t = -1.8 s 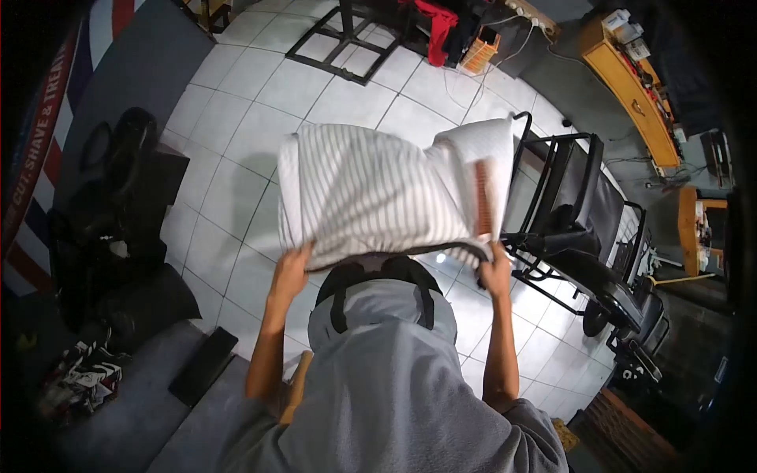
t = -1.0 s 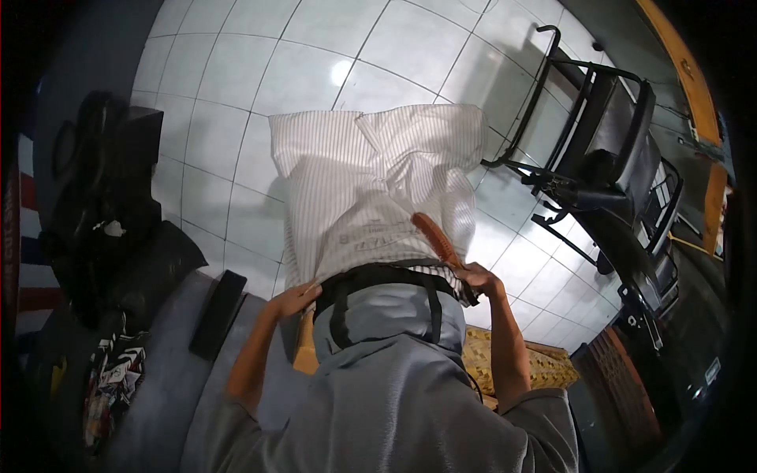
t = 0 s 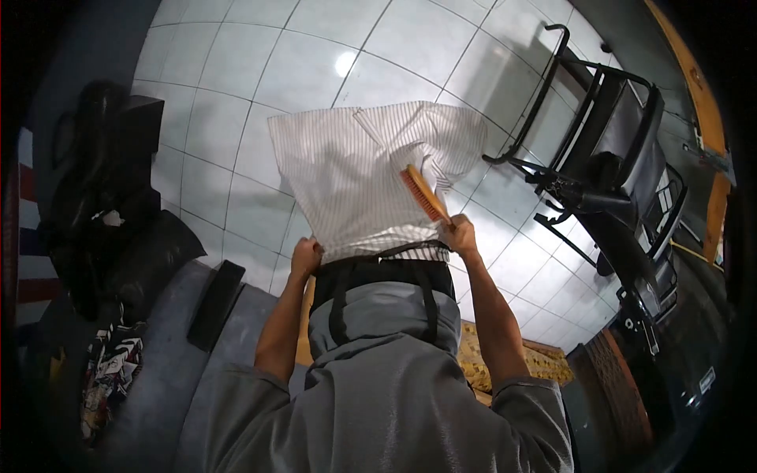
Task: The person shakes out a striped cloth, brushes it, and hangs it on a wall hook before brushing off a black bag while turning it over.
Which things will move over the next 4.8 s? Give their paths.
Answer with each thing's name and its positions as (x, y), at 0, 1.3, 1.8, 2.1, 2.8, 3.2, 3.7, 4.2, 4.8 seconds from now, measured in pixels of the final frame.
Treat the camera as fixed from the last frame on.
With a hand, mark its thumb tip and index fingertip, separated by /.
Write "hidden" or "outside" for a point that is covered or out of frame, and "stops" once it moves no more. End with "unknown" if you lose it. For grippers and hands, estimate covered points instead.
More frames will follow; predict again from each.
striped cloth: (369, 177) (357, 206) (359, 250) (386, 271) (342, 291) (274, 292) (239, 271) (282, 234) (346, 199)
wooden hand brush: (426, 196) (538, 176) (636, 217) (681, 252) (648, 242) (619, 255) (527, 230) (487, 178) (473, 208)
left hand: (318, 246)/(316, 245) (225, 212)/(228, 202) (190, 187)/(197, 178) (250, 234)/(235, 210) (233, 287)/(213, 249) (163, 247)/(154, 234) (135, 226)/(131, 222) (190, 241)/(186, 236) (221, 256)/(217, 249)
right hand: (444, 224)/(449, 225) (524, 243)/(528, 240) (577, 269)/(577, 264) (612, 288)/(605, 275) (581, 301)/(577, 292) (537, 315)/(531, 313) (474, 297)/(475, 312) (494, 258)/(509, 246) (497, 267)/(505, 255)

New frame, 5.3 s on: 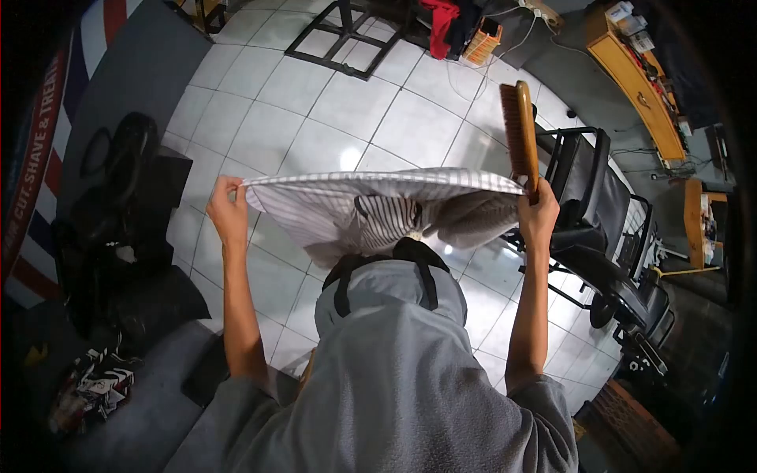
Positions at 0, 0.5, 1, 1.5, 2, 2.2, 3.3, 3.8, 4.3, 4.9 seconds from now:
striped cloth: (381, 207) (383, 210) (373, 223) (383, 240) (385, 219) (379, 214) (362, 196) (368, 117) (353, 190) (383, 205)
wooden hand brush: (520, 140) (499, 205) (469, 255) (532, 181) (560, 180) (471, 191) (412, 221) (406, 123) (441, 204) (396, 220)
left hand: (239, 186)/(239, 183) (275, 245)/(280, 239) (294, 303)/(300, 292) (240, 233)/(243, 222) (252, 209)/(248, 204) (303, 222)/(294, 212) (334, 163)/(332, 135) (406, 142)/(382, 79) (266, 148)/(290, 115) (315, 90)/(353, 122)
right hand: (526, 197)/(532, 192) (518, 245)/(520, 242) (493, 292)/(494, 288) (525, 237)/(526, 236) (538, 227)/(539, 227) (470, 227)/(470, 236) (423, 235)/(435, 238) (423, 206)/(412, 217) (449, 227)/(450, 232) (413, 244)/(415, 242)

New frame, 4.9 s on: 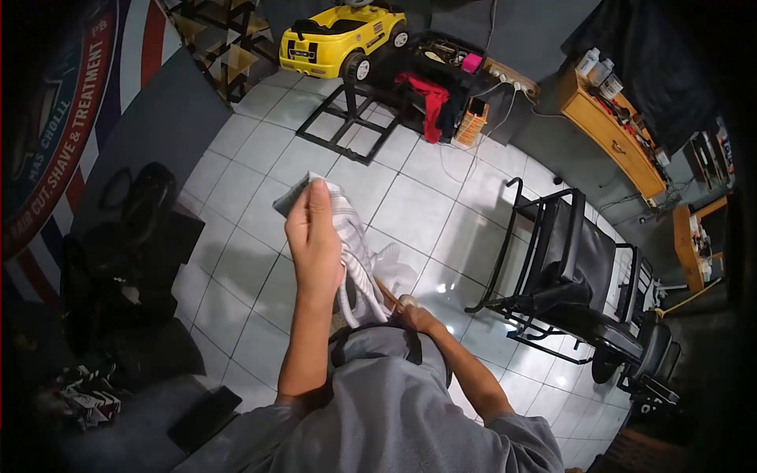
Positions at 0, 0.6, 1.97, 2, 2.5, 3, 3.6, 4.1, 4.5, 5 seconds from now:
striped cloth: (355, 260) (386, 264) (385, 250) (384, 249) (432, 273) (362, 278) (387, 256) (333, 272) (354, 299) (339, 276)
wooden hand brush: (386, 292) (415, 207) (410, 306) (416, 313) (449, 240) (429, 319) (402, 215) (418, 295) (364, 228) (420, 310)
left hand: (314, 184)/(337, 205) (379, 211)/(368, 230) (351, 204)/(353, 197) (345, 203)/(347, 197) (431, 265)/(436, 258) (310, 226)/(314, 217) (376, 214)/(380, 205) (269, 197)/(285, 179) (326, 205)/(335, 192) (291, 214)/(305, 201)
right hand: (400, 313)/(403, 311) (421, 268)/(405, 279) (422, 315)/(427, 320) (425, 319)/(431, 323) (459, 273)/(444, 291) (430, 318)/(439, 328) (414, 274)/(402, 293) (429, 302)/(433, 314) (401, 280)/(389, 300) (428, 316)/(435, 324)

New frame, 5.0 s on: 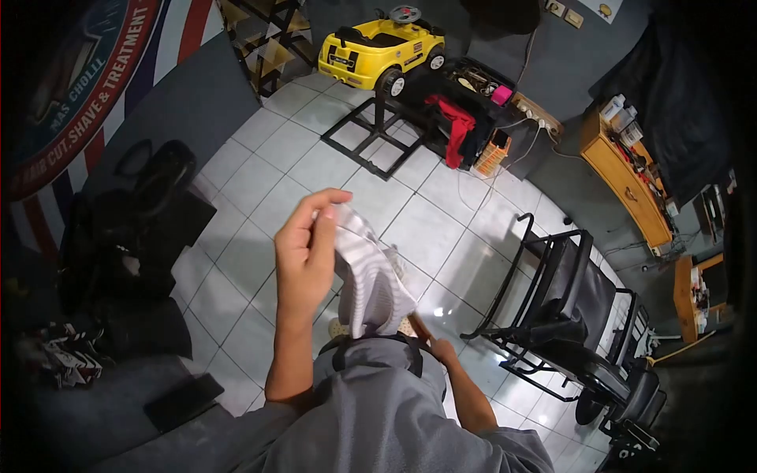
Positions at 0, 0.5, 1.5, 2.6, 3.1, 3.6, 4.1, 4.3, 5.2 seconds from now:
striped cloth: (370, 278) (401, 281) (421, 282) (393, 306) (382, 288) (408, 309) (378, 291) (398, 286) (371, 276)
wooden hand brush: (420, 328) (448, 221) (491, 209) (422, 235) (426, 340) (408, 225) (426, 321) (443, 252) (413, 253)
left hand: (334, 212)/(349, 203) (394, 254)/(400, 245) (415, 245)/(410, 260) (398, 225)/(408, 239) (356, 218)/(367, 223) (419, 248)/(421, 254) (344, 221)/(352, 235) (374, 223)/(379, 234) (367, 235)/(368, 203)
right hand: (427, 335)/(433, 343) (392, 293)/(416, 271) (471, 257)/(475, 271) (433, 289)/(416, 299) (432, 342)/(437, 349) (414, 300)/(400, 307) (433, 327)/(433, 337) (449, 292)/(435, 305) (431, 298)/(419, 311)

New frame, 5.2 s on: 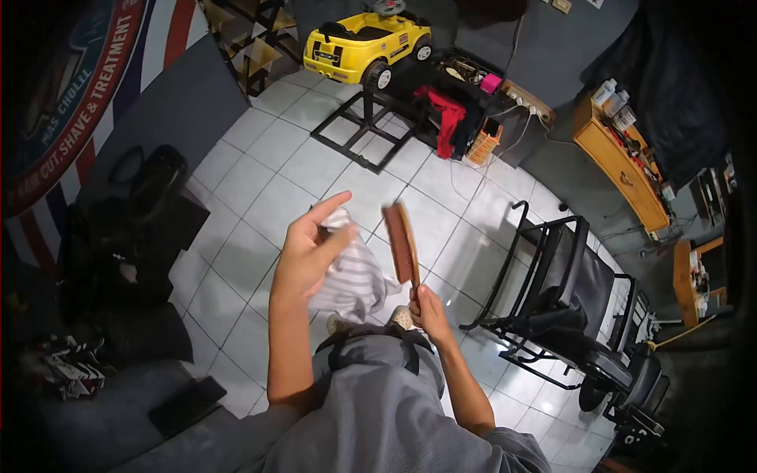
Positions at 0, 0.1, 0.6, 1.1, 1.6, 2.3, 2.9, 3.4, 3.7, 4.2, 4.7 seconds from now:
striped cloth: (355, 272) (364, 281) (337, 280) (362, 277) (336, 281) (370, 260) (384, 266) (405, 282) (412, 283) (414, 301) (415, 296)
wooden hand brush: (402, 246) (406, 228) (410, 321) (377, 218) (417, 323) (440, 298) (481, 250) (467, 209) (461, 217) (456, 232) (452, 242)
left hand: (349, 230)/(349, 198) (356, 239)/(349, 200) (303, 219)/(283, 175) (355, 221)/(334, 172) (313, 214)/(296, 167) (342, 206)/(326, 165) (361, 221)/(362, 194) (385, 272)/(393, 258) (386, 252)/(394, 241) (404, 249)/(389, 238) (393, 250)/(402, 235)
right hand: (423, 291)/(412, 305) (418, 282)/(403, 299) (418, 325)/(424, 331) (397, 283)/(387, 294) (423, 331)/(427, 332) (401, 317)/(405, 320) (390, 297)/(411, 268) (424, 278)/(434, 272) (432, 293)/(446, 281) (412, 314)/(411, 328) (453, 288)/(436, 310)

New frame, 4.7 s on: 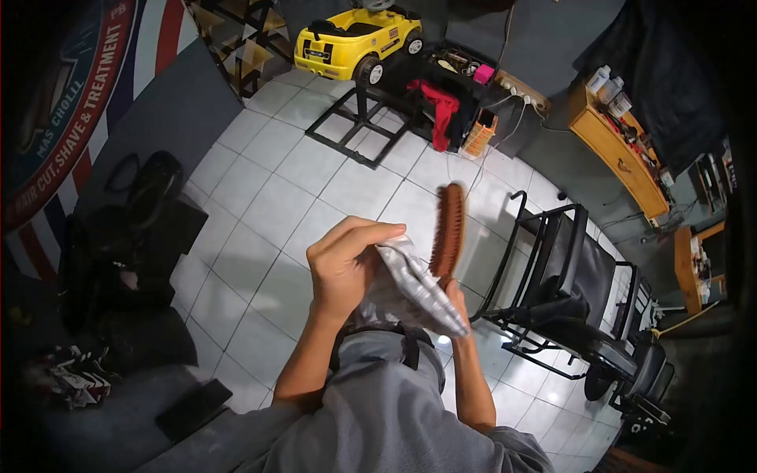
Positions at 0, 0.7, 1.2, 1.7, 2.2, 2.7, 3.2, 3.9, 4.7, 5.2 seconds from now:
striped cloth: (408, 290) (360, 258) (388, 273) (374, 272) (395, 263) (373, 263) (357, 251) (365, 256) (339, 272) (313, 256)
wooden hand brush: (448, 234) (397, 297) (398, 223) (418, 310) (394, 295) (420, 291) (377, 274) (406, 218) (396, 229) (393, 306)
left hand: (384, 243)/(392, 229) (335, 231)/(334, 206) (360, 238)/(377, 223) (342, 242)/(340, 216) (366, 257)/(375, 238) (342, 242)/(338, 238) (347, 224)/(354, 217) (342, 213)/(346, 219) (285, 206)/(280, 199) (255, 194)/(253, 179)
right hand: (450, 281)/(435, 303) (412, 311)/(418, 324) (427, 284)/(411, 302) (424, 314)/(431, 323) (400, 294)/(400, 309) (427, 309)/(430, 318) (388, 297)/(388, 305) (409, 282)/(396, 301) (410, 279)/(401, 297) (400, 311)/(407, 318)

